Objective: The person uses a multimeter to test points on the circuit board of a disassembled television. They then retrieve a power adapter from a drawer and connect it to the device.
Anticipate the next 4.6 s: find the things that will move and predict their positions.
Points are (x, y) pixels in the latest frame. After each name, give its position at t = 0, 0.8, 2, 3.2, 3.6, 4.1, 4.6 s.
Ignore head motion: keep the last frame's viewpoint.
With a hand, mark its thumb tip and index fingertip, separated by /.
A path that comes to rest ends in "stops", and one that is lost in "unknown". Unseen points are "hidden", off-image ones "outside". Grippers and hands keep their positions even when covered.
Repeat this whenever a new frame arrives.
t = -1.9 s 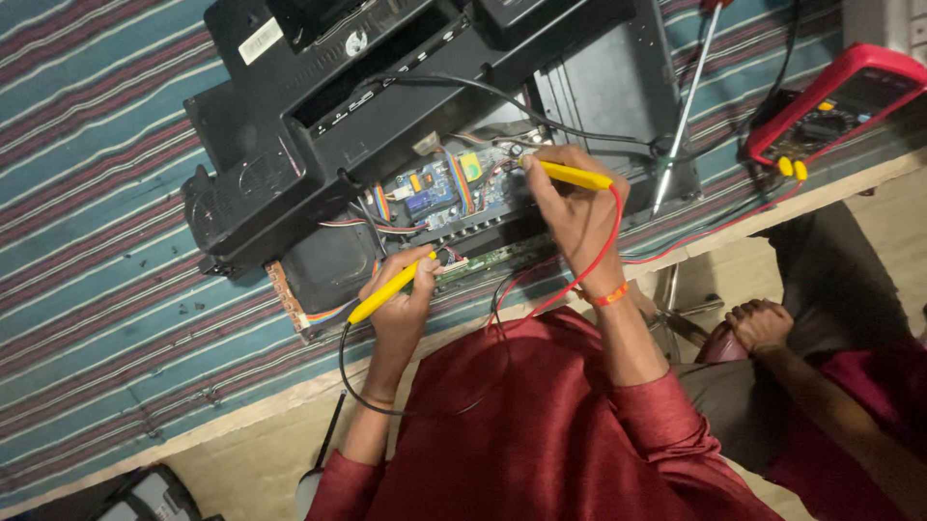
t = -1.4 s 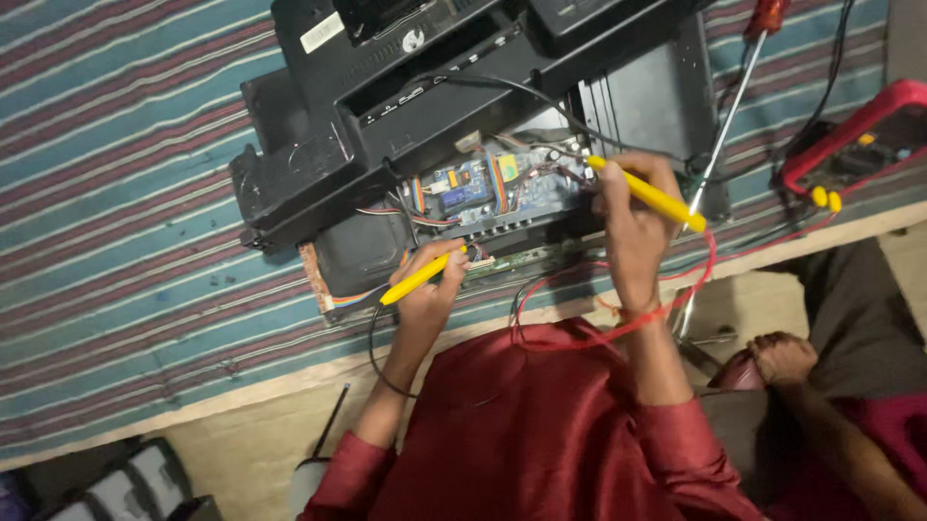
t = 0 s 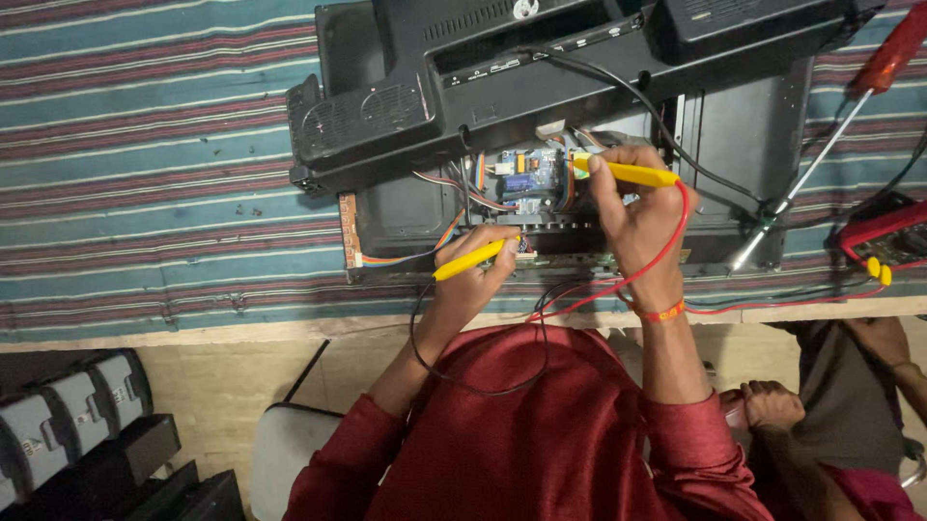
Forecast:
yellow multimeter probe with black lead: (474, 258) (473, 257) (493, 251) (503, 244) (505, 244) (495, 243) (503, 245)
left hand: (513, 243)/(511, 232) (511, 243)/(513, 232) (525, 226)/(524, 206) (532, 221)/(531, 205) stops

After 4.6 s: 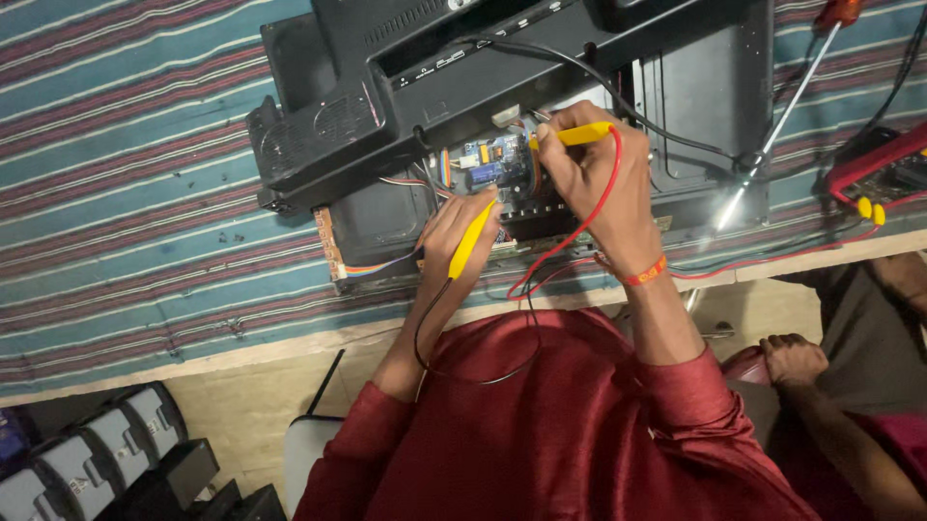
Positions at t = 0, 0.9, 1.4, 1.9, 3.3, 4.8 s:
yellow multimeter probe with red lead: (577, 135) (603, 149) (577, 213) (557, 226) (574, 227) (577, 221)
right hand: (545, 128)/(553, 133) (565, 136)/(572, 138) (548, 195)/(554, 181) (537, 209)/(538, 189) (551, 205)/(556, 194) (553, 202)/(561, 188)

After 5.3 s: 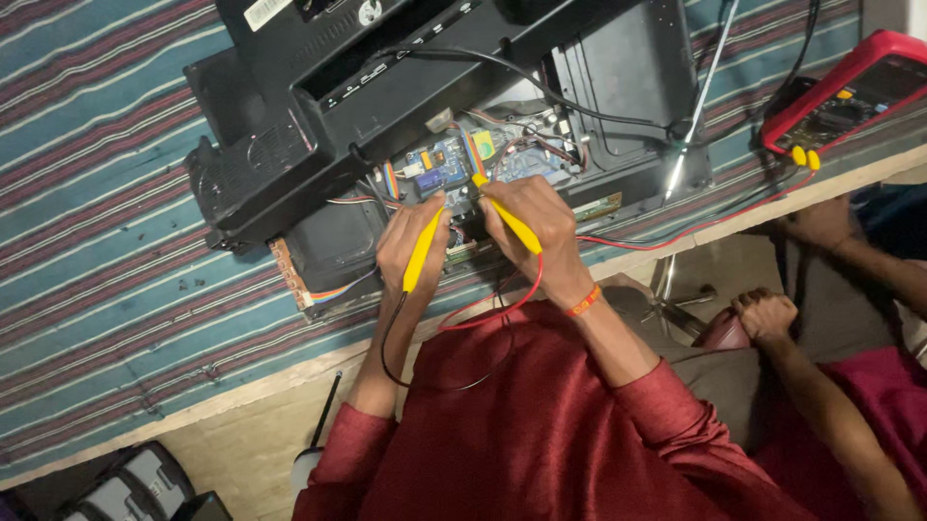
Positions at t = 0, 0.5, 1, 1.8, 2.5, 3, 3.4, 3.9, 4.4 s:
yellow multimeter probe with red lead: (510, 219) (387, 282) (345, 371) (416, 324) (448, 305) (468, 324) (503, 354) hidden hidden
yellow multimeter probe with black lead: (422, 250) (353, 286) (322, 328) (367, 303) (391, 287) (396, 297) (407, 307) (560, 493) hidden
left hand: (445, 215)/(440, 199) (446, 221)/(439, 203) (443, 222)/(436, 205) (445, 219)/(437, 200) (447, 216)/(438, 200) (448, 215)/(439, 201) (447, 216)/(440, 202) (508, 265)/(505, 233) (620, 296)/(633, 248)
right hand: (485, 204)/(486, 188) (484, 205)/(484, 192) (486, 206)/(483, 193) (484, 208)/(486, 199) (484, 210)/(482, 195) (483, 210)/(483, 195) (486, 207)/(486, 196) (534, 275)/(539, 245) (691, 287)/(698, 262)

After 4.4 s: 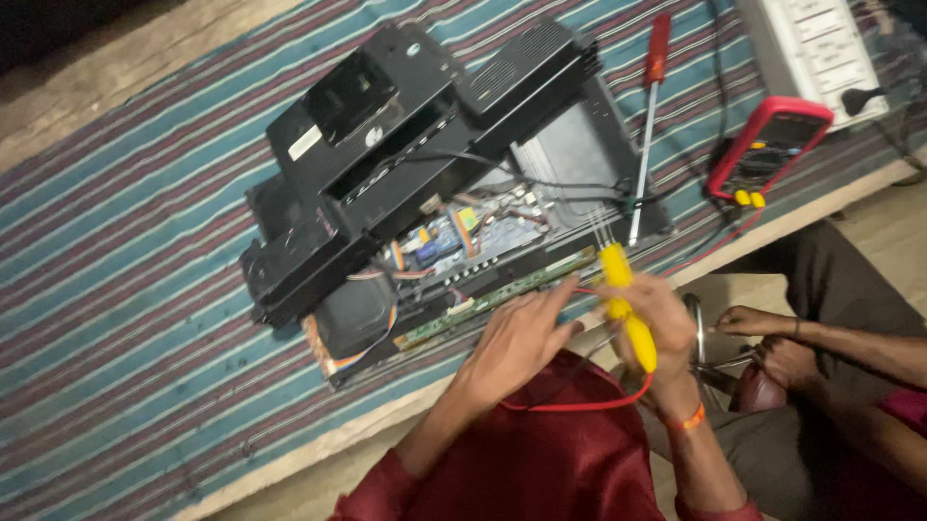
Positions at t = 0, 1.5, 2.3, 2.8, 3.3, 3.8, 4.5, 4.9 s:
yellow multimeter probe with red lead: (633, 311) (634, 102) stops
yellow multimeter probe with black lead: (623, 297) (662, 91) stops
left hand: (566, 326)/(568, 284) (493, 260)/(496, 254) (468, 294)/(496, 295) (553, 309)/(558, 293) (634, 290)/(679, 251) (666, 290)/(635, 207) (585, 307)/(596, 231) (587, 353)/(608, 267)
right hand: (613, 306)/(608, 282) (538, 259)/(545, 224) (483, 311)/(478, 299) (680, 298)/(585, 208) (723, 400)/(737, 274) (676, 386)/(697, 244) (559, 349)/(565, 223) (646, 298)/(678, 188)

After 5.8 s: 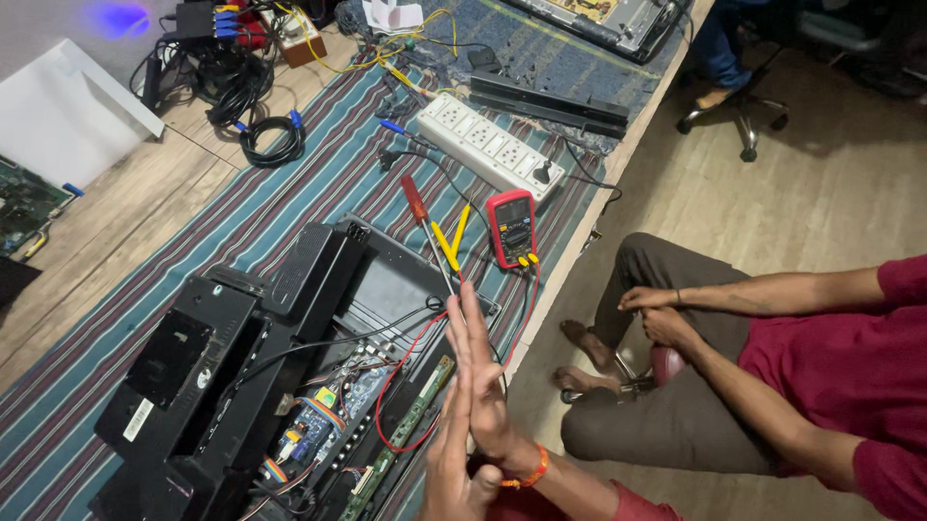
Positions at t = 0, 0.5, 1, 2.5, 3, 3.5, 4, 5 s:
left hand: (489, 475)/(459, 371) (529, 453)/(488, 371) (483, 427)/(461, 348) outside outside outside outside outside
right hand: (495, 376)/(472, 294) (530, 330)/(495, 265) (510, 359)/(479, 287) (421, 467)/(401, 440) (435, 453)/(421, 423) (436, 453)/(422, 425) (445, 454)/(433, 429) outside

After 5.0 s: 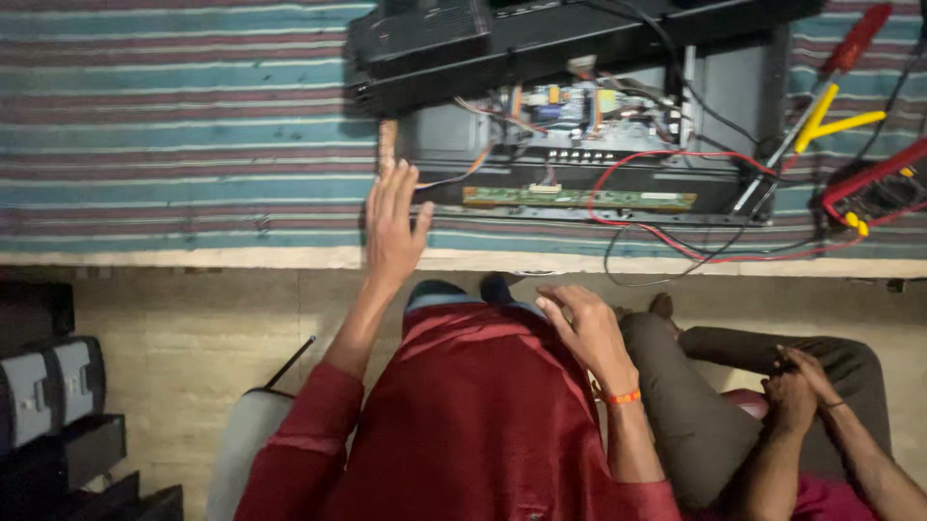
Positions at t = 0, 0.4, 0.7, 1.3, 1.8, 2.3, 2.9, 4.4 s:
left hand: (426, 206)/(409, 172) (334, 342)/(332, 337) (295, 399)/(307, 401) (160, 357)/(170, 356) outside outside outside outside
right hand: (543, 302)/(545, 290) (407, 309)/(412, 293) (293, 340)/(298, 322) (26, 304)/(25, 294) outside outside outside outside

